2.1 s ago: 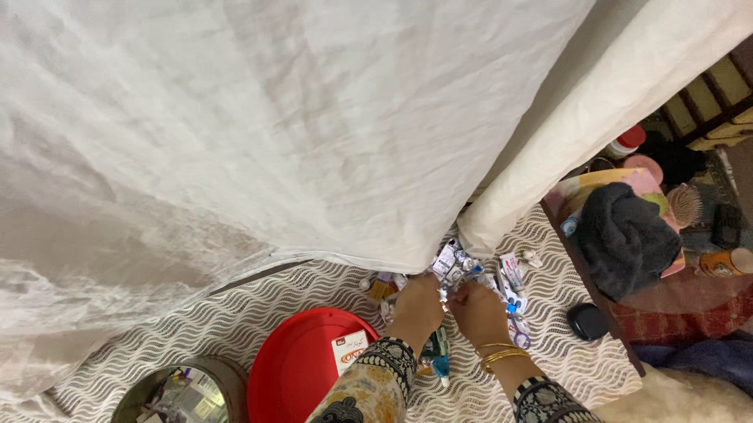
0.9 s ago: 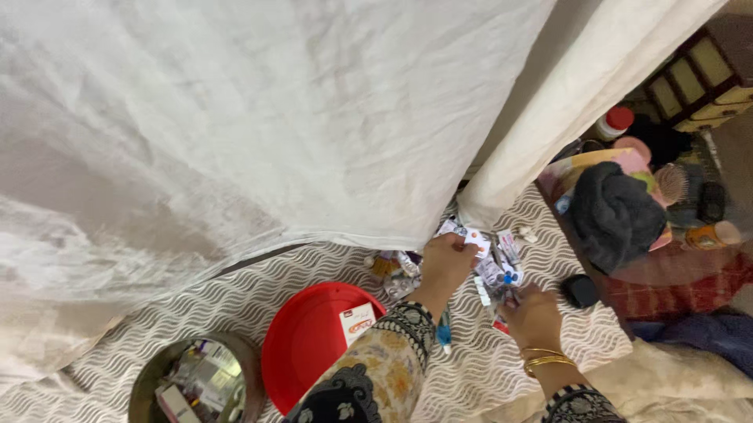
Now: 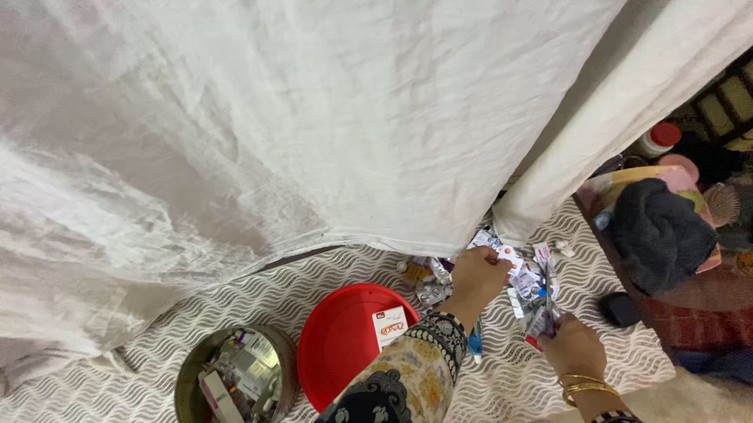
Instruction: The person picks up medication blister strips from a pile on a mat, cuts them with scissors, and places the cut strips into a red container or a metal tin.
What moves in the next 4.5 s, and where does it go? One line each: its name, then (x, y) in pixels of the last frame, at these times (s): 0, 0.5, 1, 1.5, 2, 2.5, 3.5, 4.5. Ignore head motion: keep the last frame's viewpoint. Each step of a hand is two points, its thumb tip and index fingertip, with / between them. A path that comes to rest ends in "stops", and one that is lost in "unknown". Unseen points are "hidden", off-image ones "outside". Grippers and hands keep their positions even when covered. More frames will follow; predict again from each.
purple-handled scissors: (548, 301) (567, 311) (519, 341) (504, 324) (481, 285) (466, 249) (462, 257) (457, 263)
white blister strip with orange marks: (507, 257) (521, 247) (490, 234) (489, 235) (462, 207) (432, 187) stops
left hand: (510, 264)/(505, 266) (516, 248)/(516, 246) (480, 238)/(483, 220) (482, 243)/(490, 228) (458, 211)/(462, 200) (421, 193)/(426, 175) stops
right hand: (540, 338)/(559, 331) (559, 338)/(567, 329) (525, 377)/(523, 359) (501, 356)/(505, 349) (482, 311)/(485, 311) (481, 276)/(475, 266) (473, 284)/(473, 283) (472, 296)/(476, 296)

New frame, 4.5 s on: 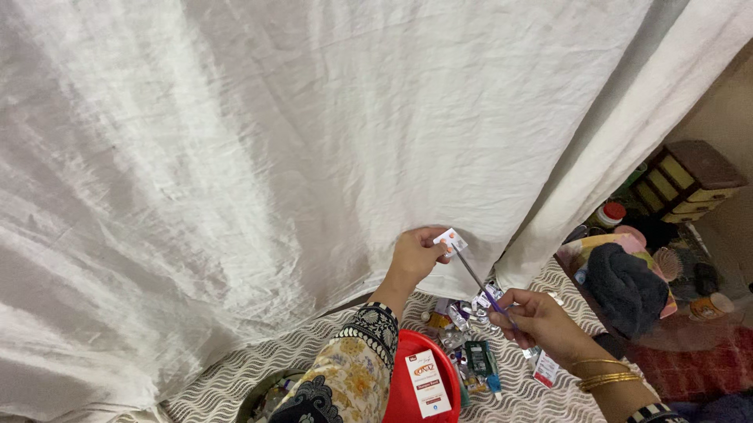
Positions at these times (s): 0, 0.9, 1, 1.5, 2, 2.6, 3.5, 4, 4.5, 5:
purple-handled scissors: (482, 288) (483, 291) (481, 291) (480, 291) (482, 293) (518, 310) (521, 308) (523, 308) (515, 319) (513, 315)
white blister strip with orange marks: (449, 243) (455, 245) (455, 247) (462, 252) (466, 253) (456, 252) (484, 266) (492, 260) (482, 271) (491, 270)
left hand: (445, 247)/(447, 232) (449, 249)/(452, 237) (450, 250)/(452, 240) (456, 254)/(453, 244) (459, 255)/(452, 242) (447, 249)/(456, 239) (478, 259)/(496, 253) (467, 239)/(479, 227) (490, 276)/(486, 277) (485, 279)/(486, 282)
right hand: (494, 315)/(496, 317) (490, 318)/(491, 318) (490, 320)/(491, 321) (488, 323)/(490, 328) (484, 315)/(486, 327) (537, 335)/(533, 340) (536, 340)/(534, 341) (539, 342)/(534, 340) (517, 352)/(526, 350) (520, 341)/(517, 346)

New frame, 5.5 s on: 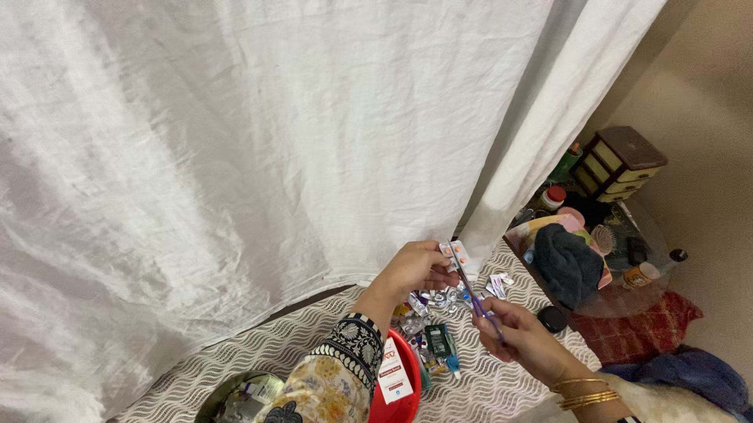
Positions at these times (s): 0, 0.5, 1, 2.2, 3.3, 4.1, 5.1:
purple-handled scissors: (472, 295) (471, 304) (473, 311) (456, 344) hidden hidden hidden
white blister strip with orange marks: (455, 256) (450, 262) (450, 278) (450, 294) hidden (365, 388) hidden
silver blister strip with round pills: hidden hidden hidden hidden hidden (414, 319) (439, 297)
left hand: (447, 260)/(453, 262) (444, 269)/(450, 271) (445, 282)/(451, 280) (446, 291)/(450, 290) (454, 310)/(454, 311) (367, 316)/(364, 319) (428, 296)/(418, 293)
right hand: (479, 319)/(479, 327) (473, 332)/(475, 336) (474, 346)/(486, 341) (464, 340)/(468, 343) (476, 276)/(476, 271) (415, 316)/(422, 313) (452, 301)/(455, 303)

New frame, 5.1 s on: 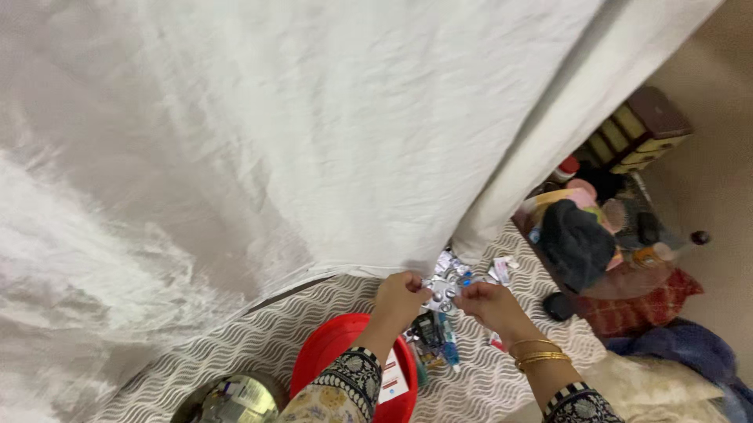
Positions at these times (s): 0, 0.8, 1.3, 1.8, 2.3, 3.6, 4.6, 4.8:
purple-handled scissors: hidden (445, 327) (445, 327) (445, 327) (456, 335) (483, 340) (477, 339) (475, 338)
silver blister strip with round pills: (441, 294) (475, 283) (448, 277) (441, 279) (442, 279) (443, 278) (445, 285) (445, 285)
left hand: (430, 293)/(418, 289) (463, 270)/(460, 269) (446, 273)/(438, 275) (437, 279)/(433, 273) (439, 275)/(431, 271) (437, 278)/(435, 279) (441, 283)/(439, 286) (440, 283)/(439, 285)
right hand: (456, 299)/(458, 300) (493, 283)/(487, 275) (472, 304)/(470, 300) (438, 344)/(451, 330) (457, 345)/(464, 336) (469, 350)/(466, 343) (462, 356)/(465, 356) (460, 357)/(464, 357)

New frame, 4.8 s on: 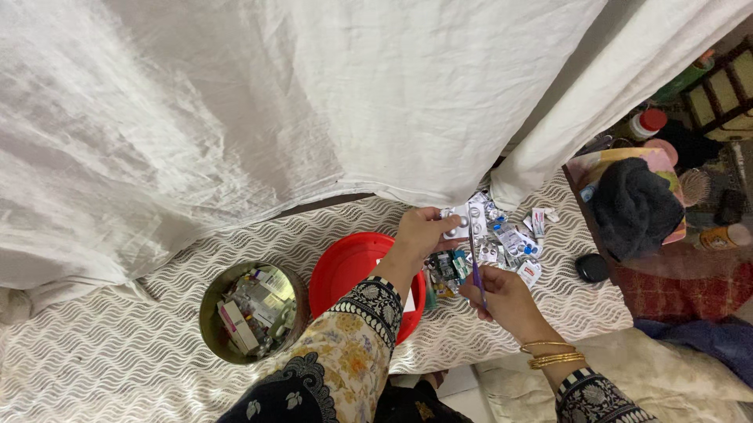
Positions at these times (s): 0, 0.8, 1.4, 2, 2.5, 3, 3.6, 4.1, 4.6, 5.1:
purple-handled scissors: (474, 261) (476, 264) (482, 266) (508, 235) (511, 246) (488, 278) (485, 274) (482, 270) stops
silver blister strip with round pills: (462, 221) (466, 222) (466, 234) (474, 239) (468, 226) stops
left hand: (458, 217)/(456, 220) (460, 219)/(458, 218) (467, 232)/(467, 230) (467, 246)/(473, 233) (460, 226)/(461, 227) (463, 219)/(463, 221) (466, 224)/(466, 225) stops
right hand: (462, 290)/(465, 292) (460, 290)/(464, 297) (462, 288)/(468, 295) (479, 256)/(481, 257) (484, 266)/(486, 272) (464, 297)/(473, 308) (464, 295)/(468, 300) stops

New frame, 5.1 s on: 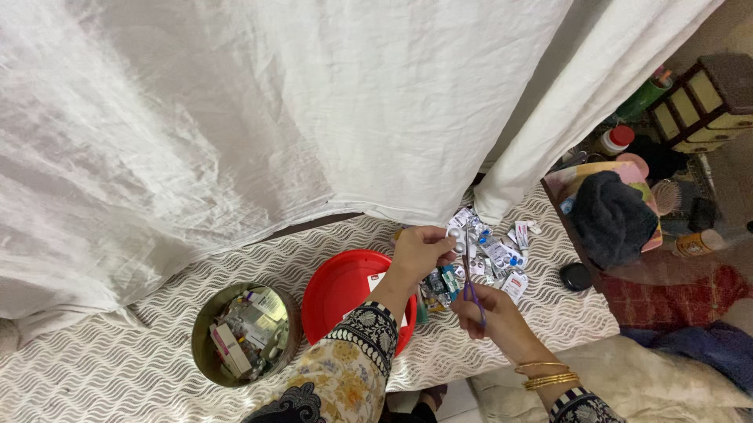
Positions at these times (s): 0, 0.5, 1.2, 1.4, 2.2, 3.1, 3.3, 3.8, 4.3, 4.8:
purple-handled scissors: (468, 278) (472, 284) (470, 277) (469, 279) (487, 266) (435, 293) (448, 288) (457, 283) (476, 286) (481, 279)
silver blister strip with round pills: (456, 239) (455, 234) (458, 238) (456, 236) (455, 245) (363, 310) hidden hidden hidden hidden
small white and purple blister strip: hidden hidden hidden hidden hidden (424, 237) (424, 237) (427, 236) (447, 241) (457, 244)
left hand: (453, 238)/(453, 236) (451, 236)/(452, 234) (454, 237)/(455, 236) (452, 235)/(454, 233) (448, 246)/(449, 241) (346, 305)/(341, 300) (390, 268)/(389, 267) (421, 244)/(422, 234) (443, 244)/(441, 240) (454, 250)/(458, 241)
right hand: (457, 302)/(456, 309) (455, 308)/(462, 312) (457, 301)/(459, 308) (454, 301)/(460, 308) (462, 288)/(475, 279) (430, 315)/(442, 306) (436, 306)/(454, 298) (445, 301)/(463, 293) (466, 300)/(473, 308) (468, 294)/(474, 301)

